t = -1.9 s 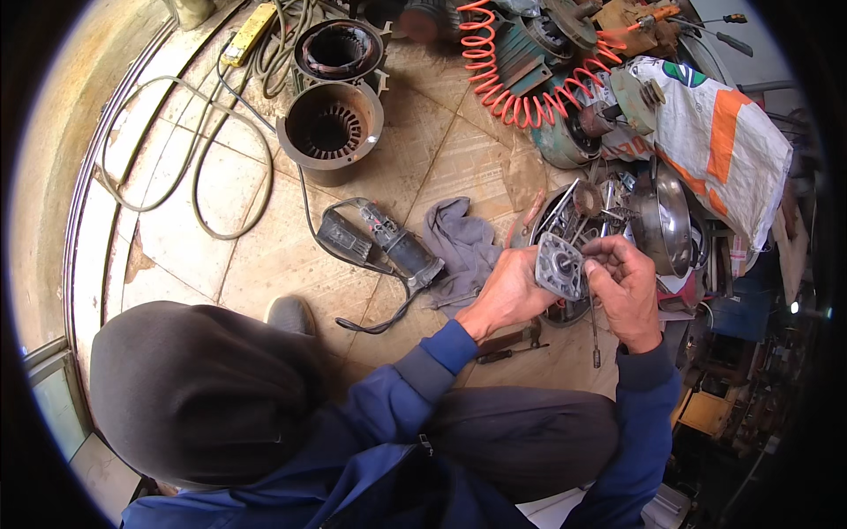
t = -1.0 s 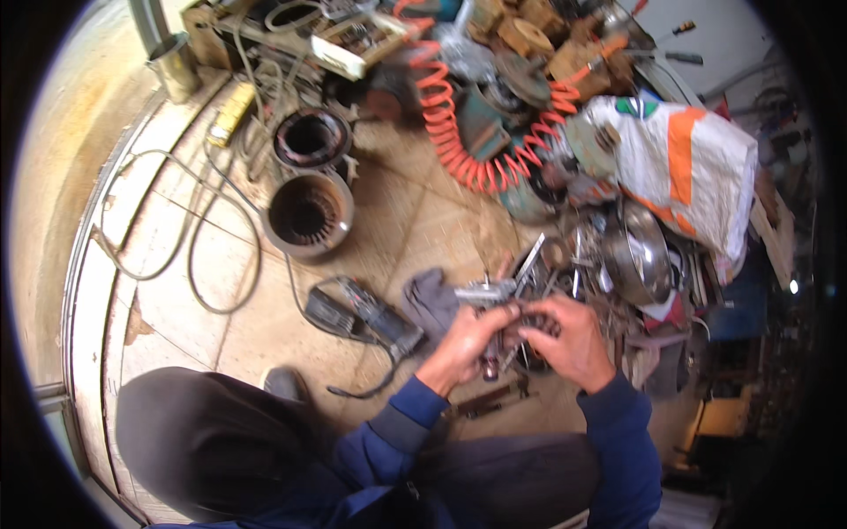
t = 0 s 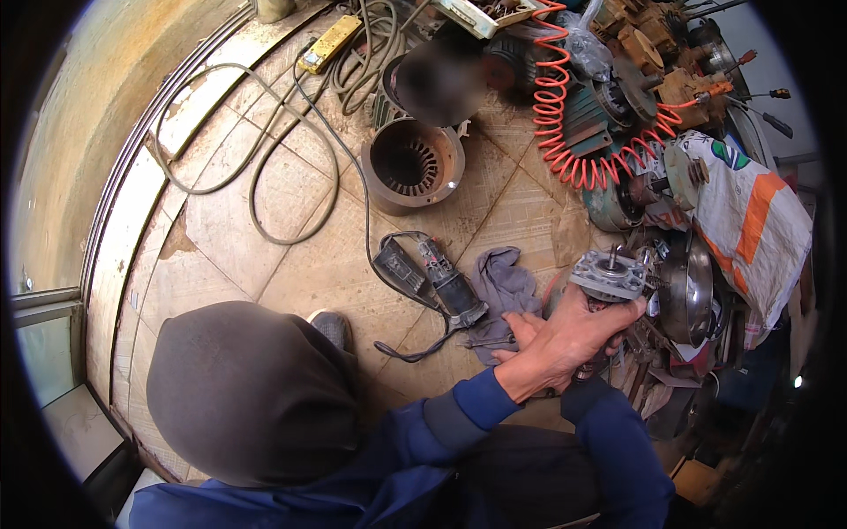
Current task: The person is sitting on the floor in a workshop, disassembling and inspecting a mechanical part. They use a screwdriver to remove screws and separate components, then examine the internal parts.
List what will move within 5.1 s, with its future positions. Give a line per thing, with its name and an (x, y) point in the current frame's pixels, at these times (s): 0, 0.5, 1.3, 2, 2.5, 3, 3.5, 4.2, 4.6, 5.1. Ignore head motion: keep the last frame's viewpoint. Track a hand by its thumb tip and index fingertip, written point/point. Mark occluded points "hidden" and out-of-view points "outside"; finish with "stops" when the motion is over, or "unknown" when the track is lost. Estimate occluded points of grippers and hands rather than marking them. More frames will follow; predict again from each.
motor armature with square metal bearing plate: (606, 284) (592, 268) (558, 255) (566, 267) (567, 292) (574, 301) (572, 299) (568, 297) (565, 297) (562, 298)
left hand: (643, 302)/(633, 308) (628, 281)/(620, 287) (594, 263)/(592, 272) (597, 282)/(585, 281) (585, 314)/(589, 288) (583, 326)/(582, 299) (582, 324)/(581, 298) (580, 323)/(578, 297) stops
right hand: (505, 353)/(518, 306) (436, 308)/(460, 264) (435, 308)/(456, 275) (616, 294)/(622, 280) (577, 337)/(604, 267) (576, 331)/(598, 268) (573, 329)/(599, 264) (566, 332)/(594, 261) (563, 328)/(591, 262) (565, 321)/(589, 261)

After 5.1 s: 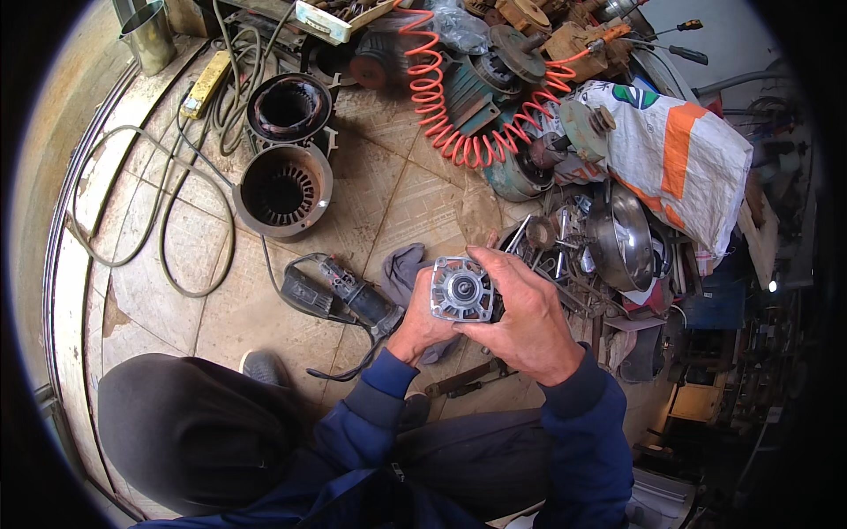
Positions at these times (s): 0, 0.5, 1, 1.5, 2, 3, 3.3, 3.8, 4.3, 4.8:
motor armature with square metal bearing plate: (462, 291) (490, 281) (490, 279) (491, 279) (490, 278) (485, 288) stops
left hand: (487, 308)/(478, 283) (512, 309)/(509, 309) (519, 302)/(511, 312) (518, 302)/(508, 308) (519, 302)/(507, 311) (506, 323)/(506, 297) (507, 319)/(507, 295) (519, 306)/(506, 299) (517, 310)/(504, 300) (514, 314)/(501, 303)
right hand: (468, 314)/(476, 248) (497, 286)/(501, 251) (514, 264)/(500, 257) (527, 246)/(505, 269) (520, 251)/(497, 262) (518, 259)/(492, 257) (516, 259)/(492, 256) (520, 248)/(505, 268) (522, 246)/(505, 264) (520, 248)/(502, 260)

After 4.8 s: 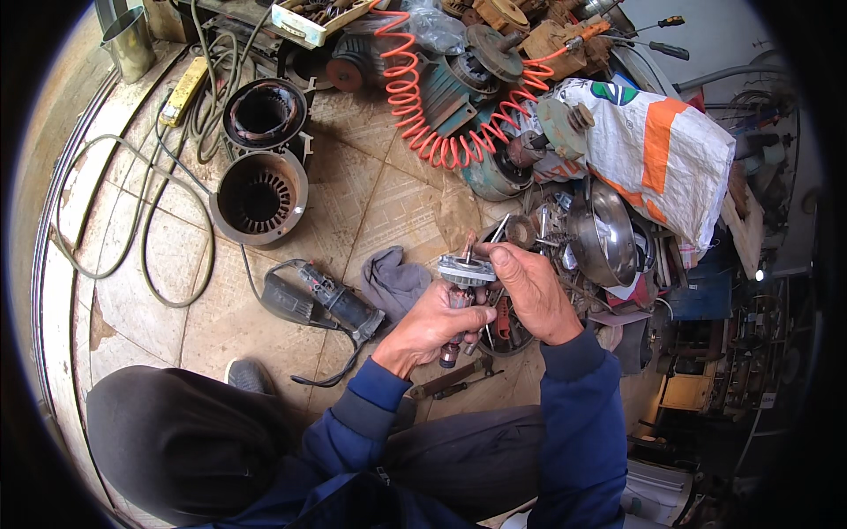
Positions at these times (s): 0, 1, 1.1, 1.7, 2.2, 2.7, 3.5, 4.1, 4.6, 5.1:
motor armature with square metal bearing plate: (463, 284) (463, 286) (464, 287) (472, 306) (477, 305) (513, 300) (502, 301) stops
left hand: (495, 315)/(481, 304) (490, 326)/(483, 265) (494, 321)/(486, 276) (483, 331)/(486, 306) (493, 331)/(497, 302) (530, 336)/(528, 345) (532, 328)/(515, 343) (528, 326)/(520, 324) (525, 333)/(524, 307) (522, 338)/(518, 325)
right hand: (497, 250)/(481, 261) (499, 251)/(479, 255) (497, 253)/(478, 255) (470, 346)/(463, 265) (450, 335)/(468, 267) (497, 313)/(507, 271) (555, 244)/(490, 250) (552, 242)/(490, 248) (546, 263)/(482, 250) (541, 242)/(485, 250)

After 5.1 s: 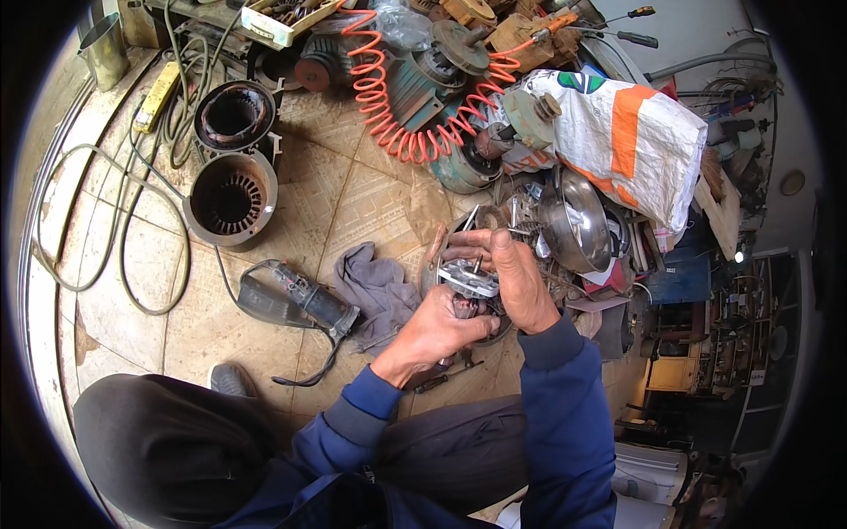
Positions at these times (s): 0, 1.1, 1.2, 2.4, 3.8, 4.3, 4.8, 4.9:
motor armature with square metal bearing plate: (467, 287) (453, 289) (453, 289) (449, 286) stops
left hand: (496, 325)/(491, 312) (485, 300)/(478, 295) (485, 299)/(478, 295) (480, 295)/(474, 293) (484, 310)/(468, 248) (465, 301)/(461, 282) (458, 288)/(450, 270) (457, 288)/(449, 269)
right hand: (507, 227)/(454, 239) (495, 226)/(458, 242) (495, 226)/(458, 241) (495, 226)/(461, 242) (493, 226)/(460, 242) (474, 263)/(461, 255) (472, 281)/(468, 269) (472, 280)/(468, 269)

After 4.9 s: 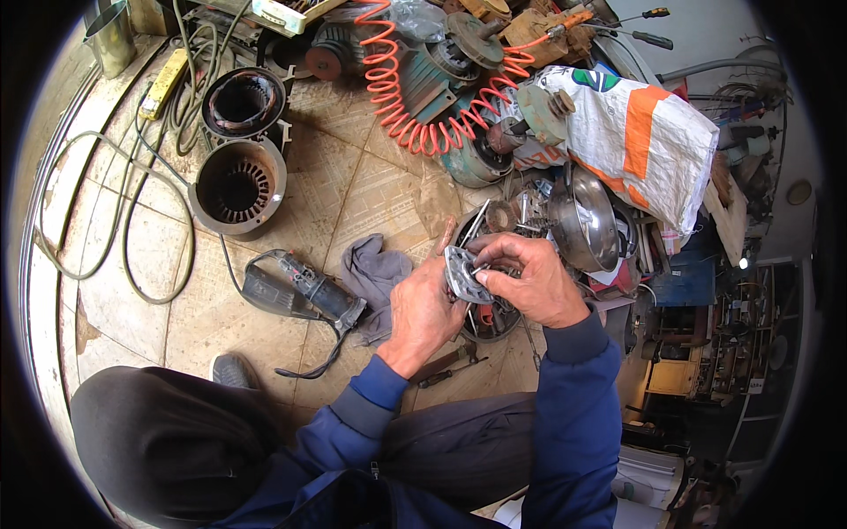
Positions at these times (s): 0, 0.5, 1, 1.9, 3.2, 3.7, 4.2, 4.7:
motor armature with square metal bearing plate: (463, 276) (465, 279) (443, 286) (431, 278) (461, 298) (459, 296) (445, 268) (432, 265)
small dark pinion gear: hidden hidden hidden (483, 271) (477, 291) (474, 291) (450, 251) (434, 234)
left hand: (467, 283)/(459, 264) (476, 304)/(473, 283) (469, 283)/(487, 268) (456, 268)/(465, 248) (464, 322)/(455, 311) (464, 319)/(455, 308) (460, 296)/(475, 273) (457, 287)/(465, 236)
right hand: (484, 275)/(479, 264) (483, 273)/(481, 266) (499, 237)/(496, 232) (483, 284)/(477, 264) (491, 293)/(481, 278) (479, 293)/(476, 283) (502, 257)/(509, 261) (447, 284)/(445, 264)

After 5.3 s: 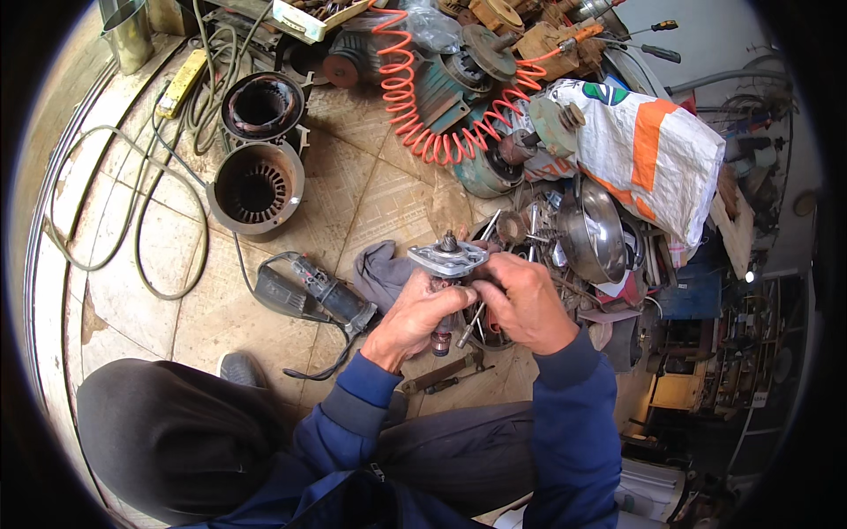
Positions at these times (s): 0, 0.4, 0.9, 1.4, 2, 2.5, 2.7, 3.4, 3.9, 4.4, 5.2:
motor armature with square metal bearing plate: (446, 270) (469, 283) (472, 289) stops
small dark pinion gear: (449, 245) (481, 276) (485, 284) stops
left hand: (470, 295)/(484, 250) (470, 307)/(474, 282) (471, 313)/(468, 287) (473, 314)/(469, 290) (467, 314)/(467, 287) stops
right hand: (484, 285)/(480, 273) (501, 274)/(500, 263) (499, 284)/(495, 273) (500, 292)/(495, 278) (498, 286)/(496, 280) (499, 291)/(493, 280) stops

